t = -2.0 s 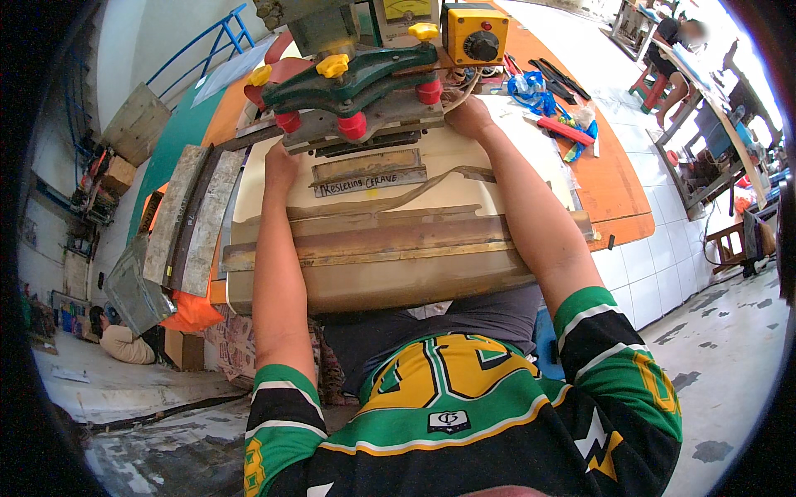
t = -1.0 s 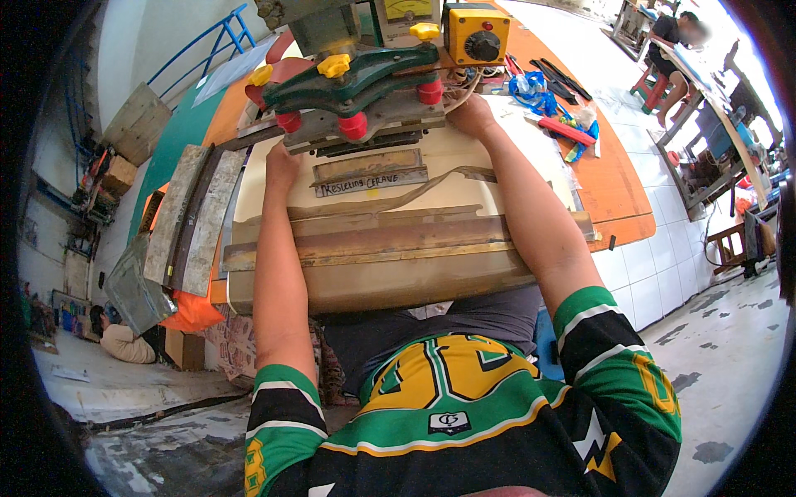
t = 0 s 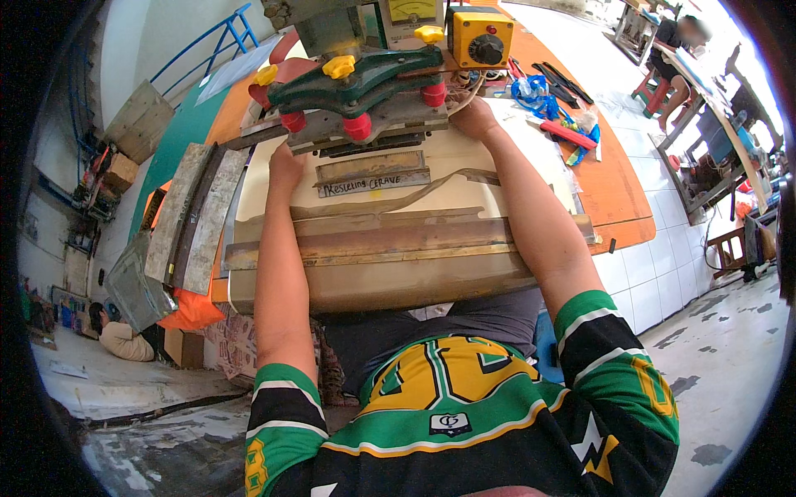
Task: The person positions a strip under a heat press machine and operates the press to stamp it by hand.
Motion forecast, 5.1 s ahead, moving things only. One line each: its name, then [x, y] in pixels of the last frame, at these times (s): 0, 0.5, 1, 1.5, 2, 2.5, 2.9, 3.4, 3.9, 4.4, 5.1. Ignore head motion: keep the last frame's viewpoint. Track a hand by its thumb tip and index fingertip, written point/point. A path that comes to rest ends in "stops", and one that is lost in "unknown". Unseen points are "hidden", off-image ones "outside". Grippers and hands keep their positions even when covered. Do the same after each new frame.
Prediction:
right hand: [446, 111]/[444, 99] [445, 111]/[442, 101] [446, 111]/[445, 105] [443, 112]/[438, 95] [445, 113]/[441, 90] [455, 108]/[445, 91] [455, 103]/[452, 86] [447, 108]/[442, 88] [455, 106]/[446, 93] [456, 104]/[451, 91] [450, 105]/[446, 87]

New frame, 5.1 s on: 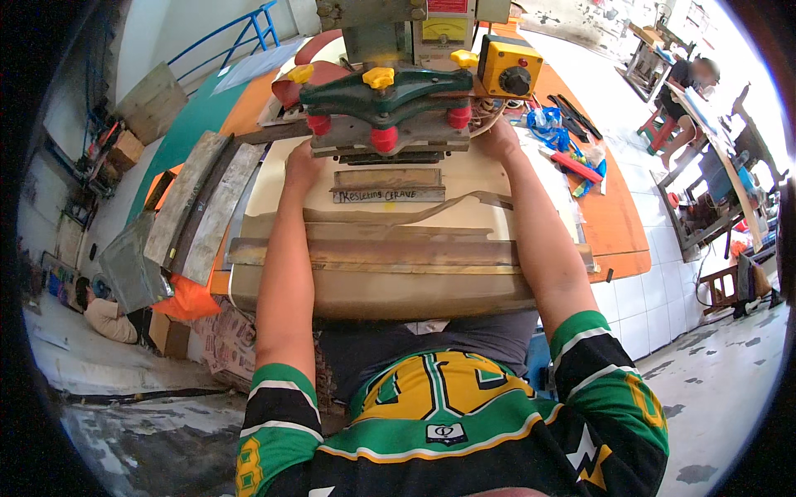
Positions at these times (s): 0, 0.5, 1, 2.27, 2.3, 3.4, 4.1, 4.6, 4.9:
left hand: [323, 154]/[321, 143] [326, 152]/[323, 138] [327, 153]/[322, 141] [303, 133]/[282, 126] [302, 132]/[282, 126] [280, 136]/[273, 133] [287, 131]/[274, 128] [282, 131]/[284, 138] [276, 136]/[280, 141]
right hand: [473, 127]/[471, 109] [476, 127]/[479, 107] [477, 132]/[480, 113] [498, 111]/[492, 106] [499, 112]/[493, 107] [496, 116]/[495, 112] [510, 110]/[510, 104] [507, 106]/[506, 107] [512, 106]/[505, 109]

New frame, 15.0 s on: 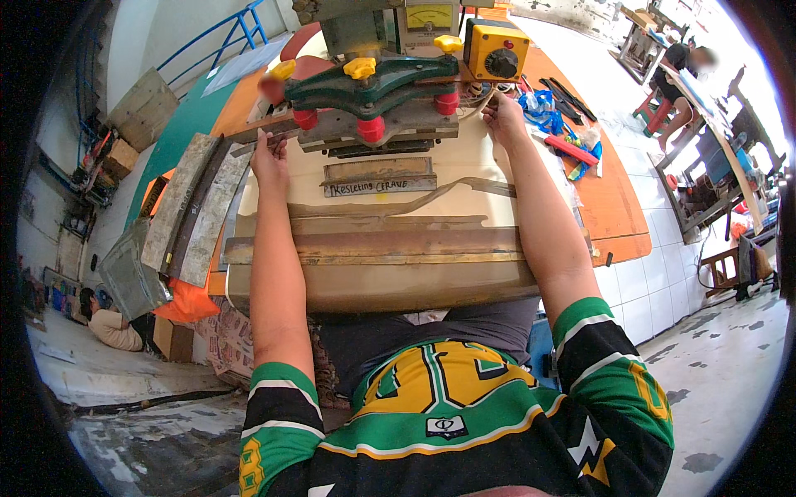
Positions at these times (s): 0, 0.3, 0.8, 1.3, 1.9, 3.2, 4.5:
left hand: [261, 132]/[270, 134] [260, 132]/[271, 134] [261, 132]/[271, 134] [261, 132]/[271, 134] [269, 135]/[272, 129] [276, 133]/[275, 125] [282, 133]/[281, 130]

